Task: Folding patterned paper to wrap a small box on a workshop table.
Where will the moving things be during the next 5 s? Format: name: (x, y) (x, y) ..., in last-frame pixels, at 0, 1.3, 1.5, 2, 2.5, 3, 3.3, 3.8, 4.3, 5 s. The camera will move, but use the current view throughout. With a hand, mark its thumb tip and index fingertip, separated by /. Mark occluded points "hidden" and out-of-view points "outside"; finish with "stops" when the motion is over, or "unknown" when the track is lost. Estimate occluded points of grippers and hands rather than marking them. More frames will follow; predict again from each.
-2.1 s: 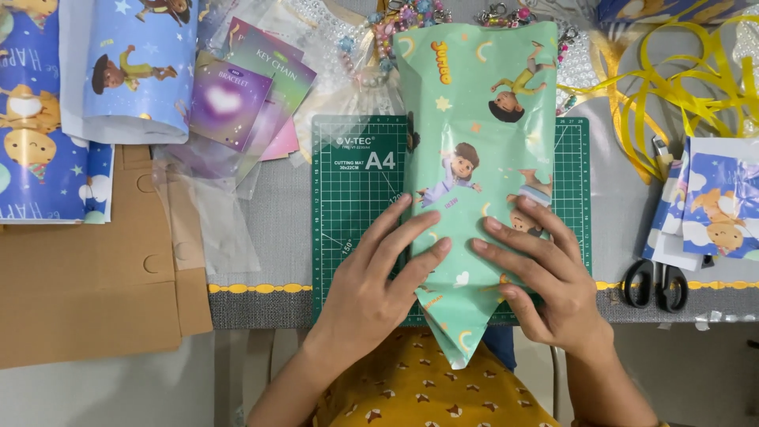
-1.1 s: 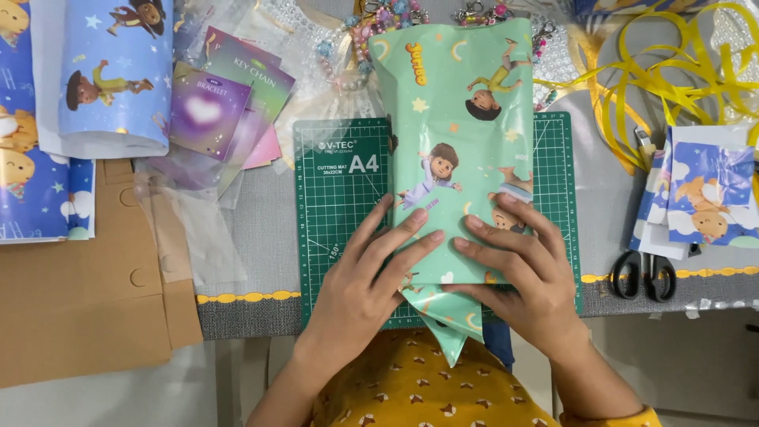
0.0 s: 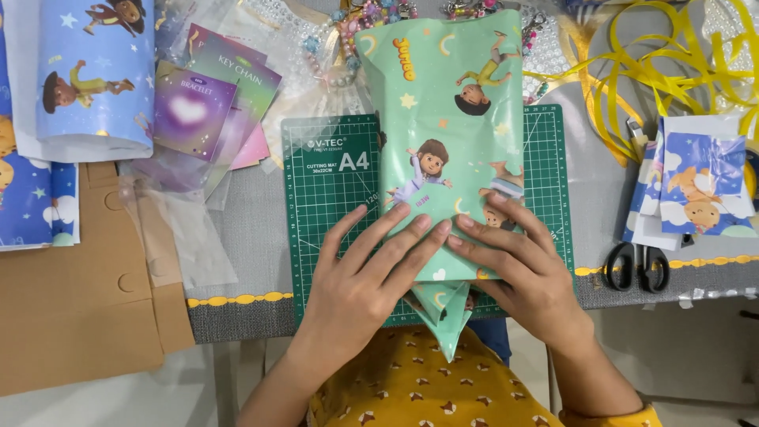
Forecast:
left hand: (418, 252)/(443, 226) (422, 259)/(445, 228) (418, 272)/(445, 228) (414, 253)/(444, 227) (405, 250)/(444, 228) (401, 252)/(444, 228) (409, 255)/(443, 229) (410, 262)/(442, 228) (408, 253)/(444, 227) (406, 255)/(446, 226)
right hand: (461, 265)/(454, 240) (466, 316)/(462, 294) (453, 302)/(445, 294) (439, 309)/(429, 297) (448, 340)/(416, 301) (429, 319)/(414, 307) (410, 327)/(422, 310) (427, 323)/(412, 320) (429, 372)/(418, 304) (437, 334)/(428, 320)

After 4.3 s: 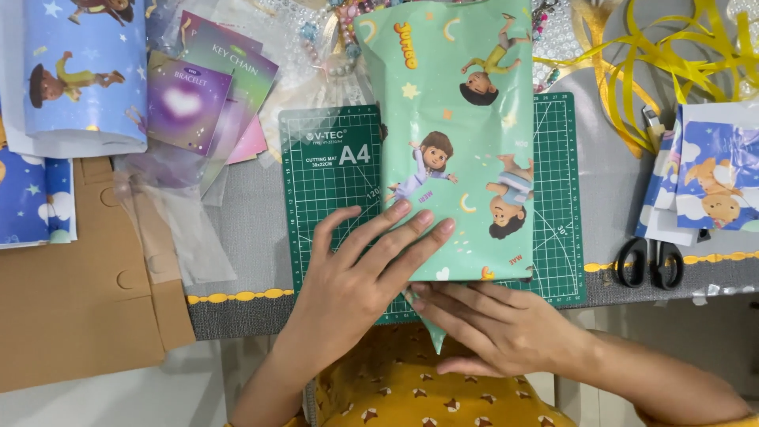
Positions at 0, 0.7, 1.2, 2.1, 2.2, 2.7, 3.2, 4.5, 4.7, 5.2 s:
left hand: (410, 250)/(446, 224) (407, 252)/(449, 223) (425, 248)/(451, 225) (441, 254)/(476, 217) (442, 252)/(474, 217) (441, 249)/(475, 219) (436, 246)/(472, 218) (423, 248)/(475, 218) (430, 250)/(477, 217) (432, 254)/(477, 219)
right hand: (431, 371)/(420, 302) (439, 332)/(430, 319) (476, 278)/(478, 233) (451, 305)/(446, 300) (455, 306)/(447, 300) (442, 342)/(443, 332) (432, 364)/(437, 348) (444, 382)/(452, 362) (462, 317)/(456, 291) (456, 311)/(449, 297)

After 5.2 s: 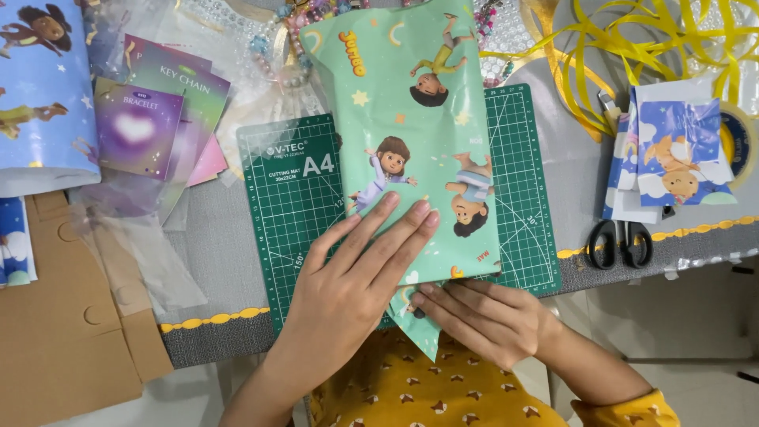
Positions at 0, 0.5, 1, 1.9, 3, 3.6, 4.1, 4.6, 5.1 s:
box wrapped in green cartoon paper: (412, 158) (423, 165) (424, 170) (428, 169) (432, 169) stops
left hand: (397, 258)/(436, 219) (395, 260)/(441, 226) (402, 265)/(441, 230) (396, 282)/(436, 242) (411, 279)/(435, 258) (434, 302)/(441, 285) (446, 302)/(438, 291) (458, 295)/(437, 279) (457, 280)/(433, 283)
right hand: (428, 311)/(420, 298) (420, 342)/(409, 337) (427, 349)/(414, 348) (435, 316)/(439, 311) (439, 307)/(448, 300) (460, 291)/(471, 278) (455, 297)/(455, 281) (453, 295)/(458, 283) (475, 308)/(457, 294)

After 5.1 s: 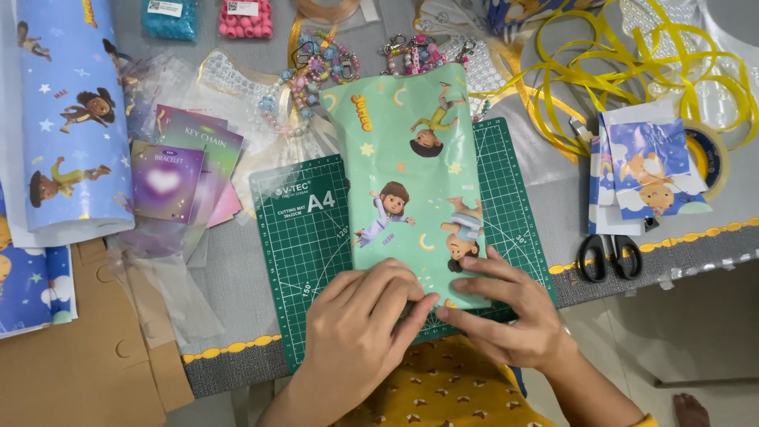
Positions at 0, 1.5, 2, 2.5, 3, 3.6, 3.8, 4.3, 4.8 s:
box wrapped in green cartoon paper: (412, 196) hidden hidden (359, 196) (403, 204) (404, 200) stops
small piece of clear tape: hidden (632, 295) (655, 288) (667, 311) (451, 297) (428, 297) (426, 302) (426, 304) (423, 297)
right hand: (460, 324)/(442, 311) (625, 303)/(607, 306) (672, 300)/(649, 293) (678, 326)/(656, 328) (461, 312)/(459, 301) (423, 303)/(434, 298) (422, 307)/(432, 298) (427, 303)/(440, 289) (423, 295)/(449, 245)

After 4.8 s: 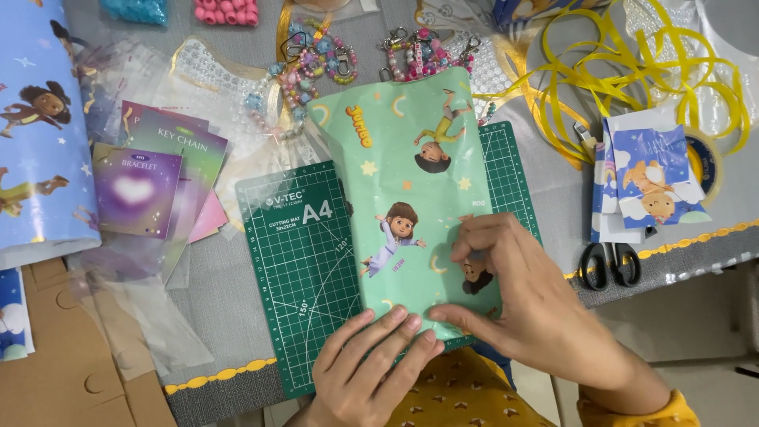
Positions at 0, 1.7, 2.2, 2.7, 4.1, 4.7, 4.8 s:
box wrapped in green cartoon paper: (413, 204) (464, 293) (501, 387) (457, 293) (479, 360) outside outside
left hand: (442, 352)/(433, 330) (397, 326)/(363, 243) outside/(376, 301) outside/(313, 337) (452, 397)/(338, 244) (429, 412)/(335, 345) (426, 417)/(331, 378)

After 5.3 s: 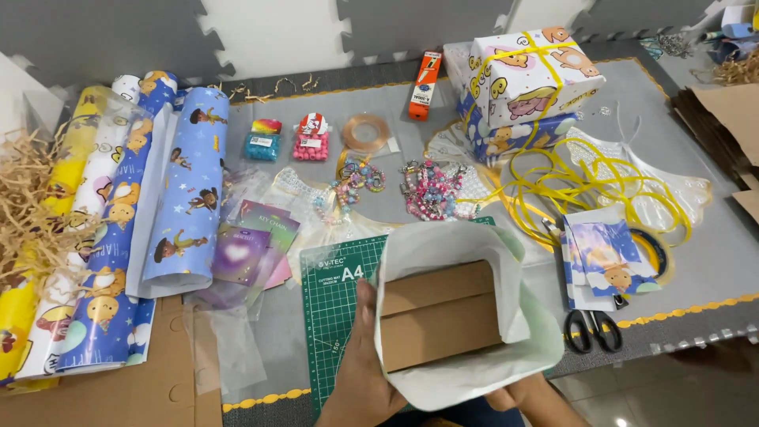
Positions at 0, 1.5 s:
box wrapped in green cartoon paper: (451, 316) (427, 303)
left hand: (433, 378)/(368, 301) (430, 366)/(370, 257)
right hand: (505, 382)/(532, 293) (454, 355)/(457, 334)

